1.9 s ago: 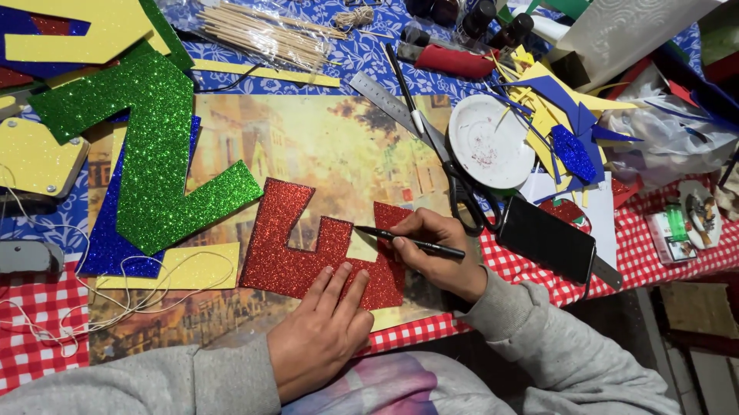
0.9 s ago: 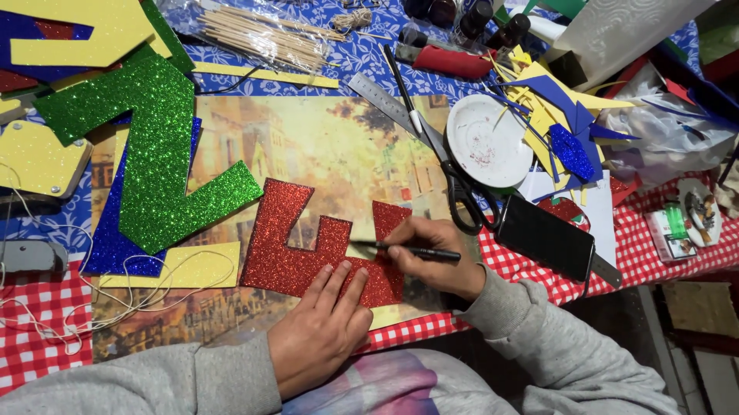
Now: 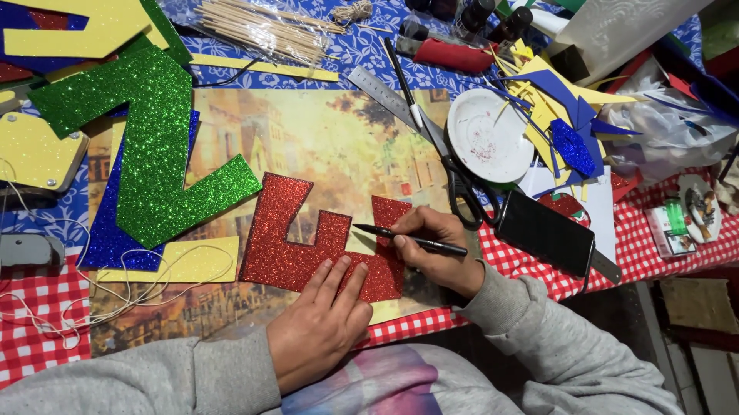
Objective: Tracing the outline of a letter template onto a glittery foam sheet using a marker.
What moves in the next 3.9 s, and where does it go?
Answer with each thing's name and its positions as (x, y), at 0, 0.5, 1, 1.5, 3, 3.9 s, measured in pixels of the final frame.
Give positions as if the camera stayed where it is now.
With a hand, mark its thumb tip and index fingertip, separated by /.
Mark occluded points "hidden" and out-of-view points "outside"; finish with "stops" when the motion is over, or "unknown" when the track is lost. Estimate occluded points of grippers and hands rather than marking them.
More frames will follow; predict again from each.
red glitter foam letter E: (322, 251) (322, 251) (322, 251) (322, 251) (343, 212) (341, 212)
black marker pen: (411, 240) (406, 246) (404, 251) (404, 252) (394, 239) (390, 247)
left hand: (360, 331)/(350, 307) (360, 331)/(350, 307) (362, 330)/(350, 307) (360, 330)/(348, 309) (327, 273)/(326, 203) (327, 274)/(325, 202)
right hand: (397, 244)/(397, 239) (394, 248)/(393, 242) (395, 255)/(392, 248) (395, 258)/(392, 251) (384, 243)/(379, 235) (381, 249)/(375, 239)

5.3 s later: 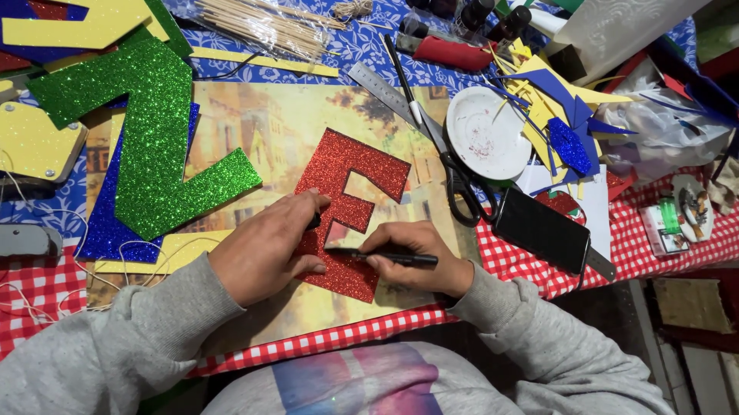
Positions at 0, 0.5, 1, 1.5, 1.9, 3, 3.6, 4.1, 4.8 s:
red glitter foam letter E: (339, 206) (339, 206) (338, 206) (338, 207) (326, 195) (310, 207) (310, 208) (309, 208) (356, 212)
black marker pen: (382, 256) (381, 255) (384, 247) (387, 235) (468, 201) (405, 254) (402, 255) (403, 257) (441, 250)
left hand: (324, 268)/(323, 197) (324, 269)/(323, 197) (324, 269)/(323, 198) (323, 268)/(322, 199) (344, 247)/(310, 205) (349, 316)/(349, 289) (351, 317)/(349, 289) (351, 317)/(349, 288) (348, 317)/(338, 298)
right hand: (374, 259)/(368, 248) (375, 257)/(367, 248) (374, 256)/(367, 245) (379, 238)/(377, 229) (463, 197)/(464, 188) (392, 258)/(388, 246) (391, 256)/(388, 244) (391, 258)/(389, 247) (427, 244)/(430, 238)

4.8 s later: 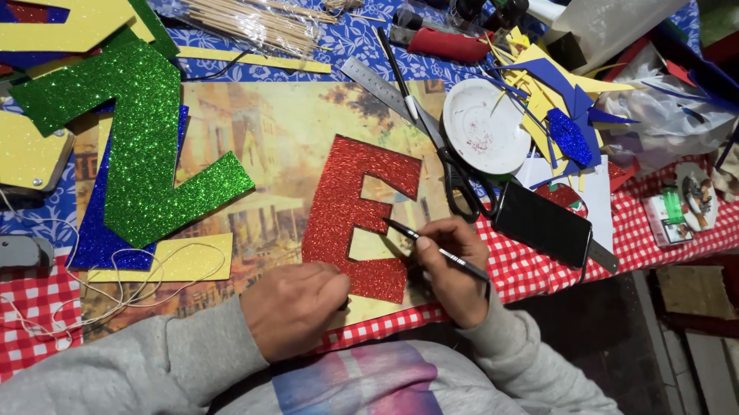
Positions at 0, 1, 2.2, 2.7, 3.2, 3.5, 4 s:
red glitter foam letter E: (350, 212) (307, 207) stops
black marker pen: (435, 249) (406, 263) (417, 253) (420, 248) (427, 240) stops
right hand: (421, 243)/(424, 237) (397, 262)/(393, 253) (400, 254)/(396, 245) (408, 241)/(407, 233) (414, 236)/(414, 228) stops

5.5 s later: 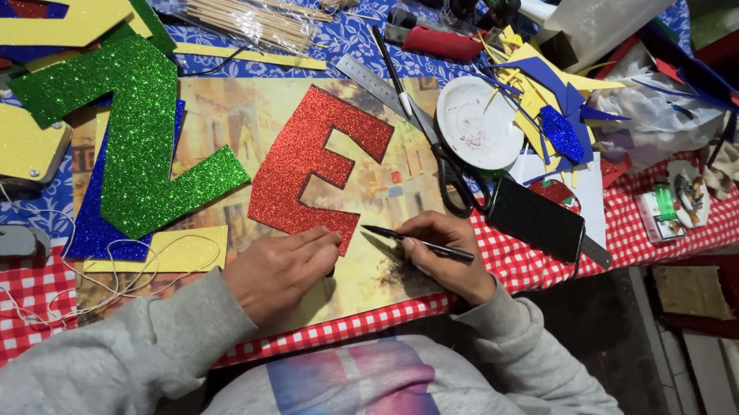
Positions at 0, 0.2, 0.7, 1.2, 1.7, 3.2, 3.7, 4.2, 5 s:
black marker pen: (417, 242) (414, 234) (413, 241) (411, 243) (410, 249) (401, 265) (403, 265) (400, 265) (434, 247)
right hand: (409, 243)/(404, 232) (401, 237)/(397, 227) (401, 242)/(396, 232) (400, 243)/(396, 234) (398, 252)/(392, 244) (395, 269)/(388, 256) (396, 269)/(388, 257) (394, 271)/(385, 258) (421, 251)/(415, 243)

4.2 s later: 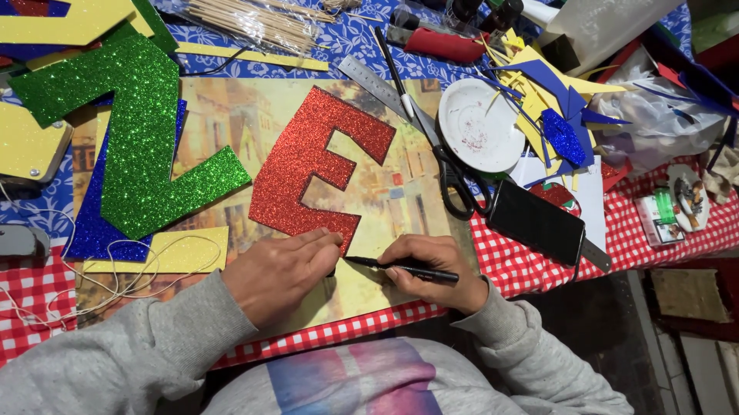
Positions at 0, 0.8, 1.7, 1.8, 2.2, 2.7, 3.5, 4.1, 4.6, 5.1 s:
red glitter foam letter E: (318, 163) (317, 163) (315, 188) (313, 184) (299, 182) stops
black marker pen: (401, 267) (434, 250) (464, 254) (463, 262) (447, 245) (440, 247) (439, 250) (435, 250) (445, 253) (438, 237)
left hand: (315, 272)/(328, 247) (315, 273)/(331, 241) (307, 284)/(322, 265) (307, 283)/(321, 266) (315, 259)/(332, 242) (334, 265)/(344, 234) (331, 263)/(345, 232) (336, 264)/(345, 232) (339, 263)/(348, 228) (332, 254)/(346, 229)
right hand: (394, 273)/(386, 260) (422, 253)/(415, 246) (457, 248)/(455, 239) (455, 255)/(451, 246) (439, 245)/(442, 231) (431, 246)/(432, 231) (430, 246)/(432, 233) (425, 251)/(427, 237) (430, 256)/(431, 240) (428, 235)/(428, 223)

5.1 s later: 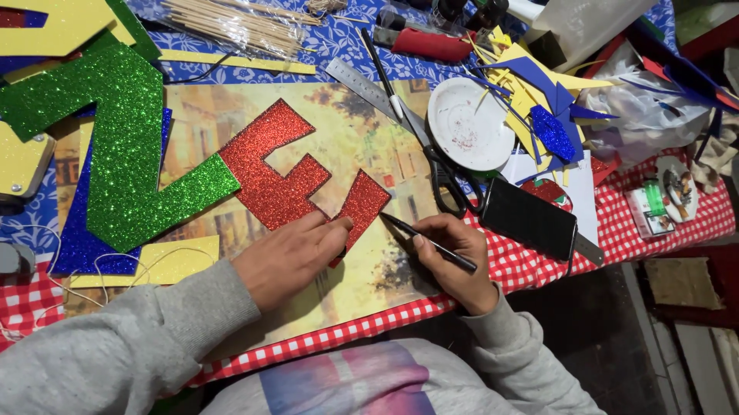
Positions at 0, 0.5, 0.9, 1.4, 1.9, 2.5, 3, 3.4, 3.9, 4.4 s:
black marker pen: (428, 241) (420, 251) (421, 249) (422, 246) (413, 256) (428, 251) (418, 233) (411, 249) stops
left hand: (323, 262)/(337, 236) (324, 263)/(336, 237) (323, 259)/(337, 235) (321, 258)/(338, 231) (322, 256)/(340, 227) (322, 250)/(342, 217) (322, 258)/(326, 246) stops
right hand: (418, 239)/(418, 227) (411, 250)/(411, 237) (412, 247)/(413, 236) (414, 246)/(413, 234) (402, 258)/(403, 244) (415, 254)/(413, 240) (408, 235)/(407, 225) (402, 248)/(401, 236) stops

